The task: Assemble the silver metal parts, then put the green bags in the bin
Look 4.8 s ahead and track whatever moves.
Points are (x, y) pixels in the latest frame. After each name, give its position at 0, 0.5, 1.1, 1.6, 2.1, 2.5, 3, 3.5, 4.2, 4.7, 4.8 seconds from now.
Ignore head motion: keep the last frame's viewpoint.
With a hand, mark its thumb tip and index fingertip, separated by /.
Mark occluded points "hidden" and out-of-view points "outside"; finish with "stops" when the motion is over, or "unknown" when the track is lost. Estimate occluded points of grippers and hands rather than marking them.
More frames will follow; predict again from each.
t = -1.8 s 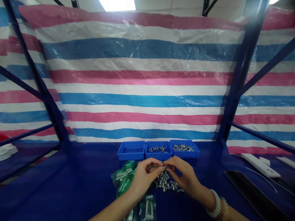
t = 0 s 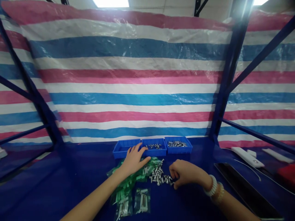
small silver metal part: hidden (162, 164) (156, 170) (156, 170) (158, 171) (152, 149) hidden hidden hidden hidden hidden
left hand: (149, 158)/(148, 150) (146, 156)/(147, 154) (155, 173)/(155, 171) (154, 172)/(154, 171) (156, 172)/(157, 174) (149, 149)/(152, 149) (155, 148)/(156, 144) (149, 156)/(153, 156) (154, 168)/(156, 164) (156, 172)/(157, 167) (157, 173)/(158, 166)
right hand: (177, 191)/(175, 182) (163, 165)/(162, 165) (157, 173)/(158, 170) (158, 170)/(157, 173) (157, 169)/(156, 176) (166, 151)/(166, 157) (165, 162)/(162, 162) (162, 162)/(162, 160) (159, 165)/(159, 163) (159, 165)/(158, 167) (159, 163)/(158, 171)

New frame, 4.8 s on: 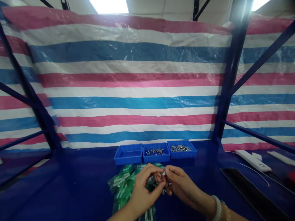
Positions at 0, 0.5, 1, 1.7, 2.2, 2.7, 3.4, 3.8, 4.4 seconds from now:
small silver metal part: (163, 173) (161, 155) hidden hidden hidden hidden hidden hidden hidden
left hand: (162, 181)/(164, 174) (158, 160)/(162, 158) (157, 159)/(159, 154) (160, 182)/(163, 174) (161, 181)/(163, 175) (162, 182)/(163, 181) (156, 151)/(156, 149) (158, 175)/(162, 172) (163, 185)/(165, 182)
right hand: (165, 171)/(164, 179) (168, 163)/(165, 175) (177, 187)/(171, 183) (165, 177)/(166, 176) (163, 179)/(164, 181) (162, 177)/(164, 192) (175, 189)/(173, 185) (171, 200)/(169, 194) (164, 187)/(164, 177)

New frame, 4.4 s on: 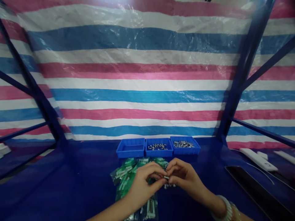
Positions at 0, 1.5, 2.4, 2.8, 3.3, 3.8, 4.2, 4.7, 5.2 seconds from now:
small silver metal part: hidden hidden (166, 178) (165, 174) (165, 144) hidden hidden hidden hidden
left hand: (166, 181)/(168, 178) (156, 156)/(155, 155) (158, 170)/(161, 168) (163, 177)/(163, 175) (145, 152)/(146, 150) (152, 163)/(153, 163) (152, 164)/(154, 164) (163, 180)/(167, 175) (163, 180)/(166, 178)
right hand: (167, 182)/(167, 173) (165, 151)/(167, 160) (165, 182)/(165, 179) (166, 175)/(166, 176) (164, 144)/(165, 146) (180, 177)/(173, 179) (177, 178)/(175, 178) (168, 180)/(168, 178) (166, 172)/(166, 184)

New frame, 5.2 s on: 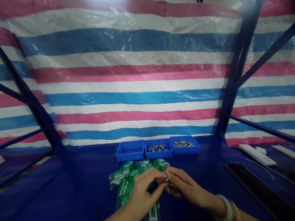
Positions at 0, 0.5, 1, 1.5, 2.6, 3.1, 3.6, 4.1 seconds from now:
small silver metal part: (168, 180) (163, 181) (168, 160) hidden hidden hidden hidden hidden
small silver metal part: hidden hidden hidden hidden (167, 185) (168, 179) (170, 157) hidden
left hand: (164, 182)/(167, 180) (163, 175)/(161, 178) (159, 169)/(163, 174) (159, 170)/(163, 177) (170, 187)/(166, 185) (166, 185)/(167, 184) (159, 178)/(163, 174) (159, 178)/(162, 176)
right hand: (166, 174)/(167, 187) (163, 183)/(163, 179) (168, 157)/(168, 167) (174, 176)/(175, 173) (167, 189)/(167, 189) (170, 178)/(169, 181) (169, 150)/(171, 164) (178, 195)/(174, 186)

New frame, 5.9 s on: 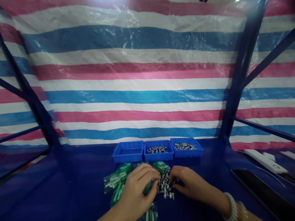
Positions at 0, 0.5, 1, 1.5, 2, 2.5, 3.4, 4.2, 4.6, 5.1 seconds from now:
small silver metal part: hidden (166, 184) (165, 183) (165, 180) (166, 176) hidden hidden hidden hidden hidden
small silver metal part: hidden hidden hidden hidden hidden hidden (166, 176) (168, 182) (170, 172) hidden
left hand: (156, 179)/(164, 181) (162, 187)/(162, 180) (166, 187)/(161, 182) (164, 183)/(161, 181) (162, 176)/(164, 176) (160, 160)/(163, 154) (164, 186)/(165, 182) (166, 188)/(170, 182) (167, 173)/(171, 171) (157, 159)/(163, 158)
right hand: (177, 186)/(172, 184) (166, 185)/(167, 181) (167, 188)/(164, 182) (167, 179)/(167, 193) (167, 174)/(168, 198) (171, 173)/(171, 175) (168, 178)/(163, 177) (167, 175)/(166, 188) (170, 167)/(169, 180) (173, 190)/(170, 188)

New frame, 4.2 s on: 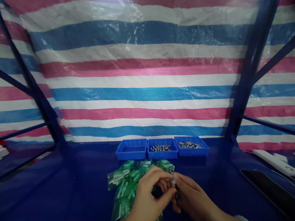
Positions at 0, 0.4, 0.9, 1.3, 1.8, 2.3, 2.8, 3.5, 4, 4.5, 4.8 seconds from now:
small silver metal part: (173, 182) (175, 171) hidden hidden hidden hidden hidden hidden hidden hidden hidden
small silver metal part: hidden hidden hidden (173, 198) (171, 187) (173, 185) (173, 185) hidden hidden hidden hidden
small silver metal part: hidden hidden hidden hidden hidden hidden hidden hidden (169, 191) (170, 184) (170, 187)
left hand: (172, 188)/(176, 181) (173, 172)/(176, 170) (161, 158)/(167, 157) (160, 177)/(168, 178) (172, 195)/(173, 185) (172, 196)/(173, 187) (170, 186)/(173, 187) (164, 159)/(168, 156) (160, 178)/(167, 178) (165, 186)/(171, 184) (168, 189)/(173, 190)
right hand: (173, 174)/(171, 187) (176, 166)/(174, 180) (178, 190)/(175, 188) (181, 202)/(178, 201) (172, 187)/(172, 186) (172, 180)/(169, 193) (169, 182)/(167, 198) (173, 190)/(172, 188) (173, 199)/(167, 197) (171, 186)/(172, 177) (171, 190)/(175, 184)

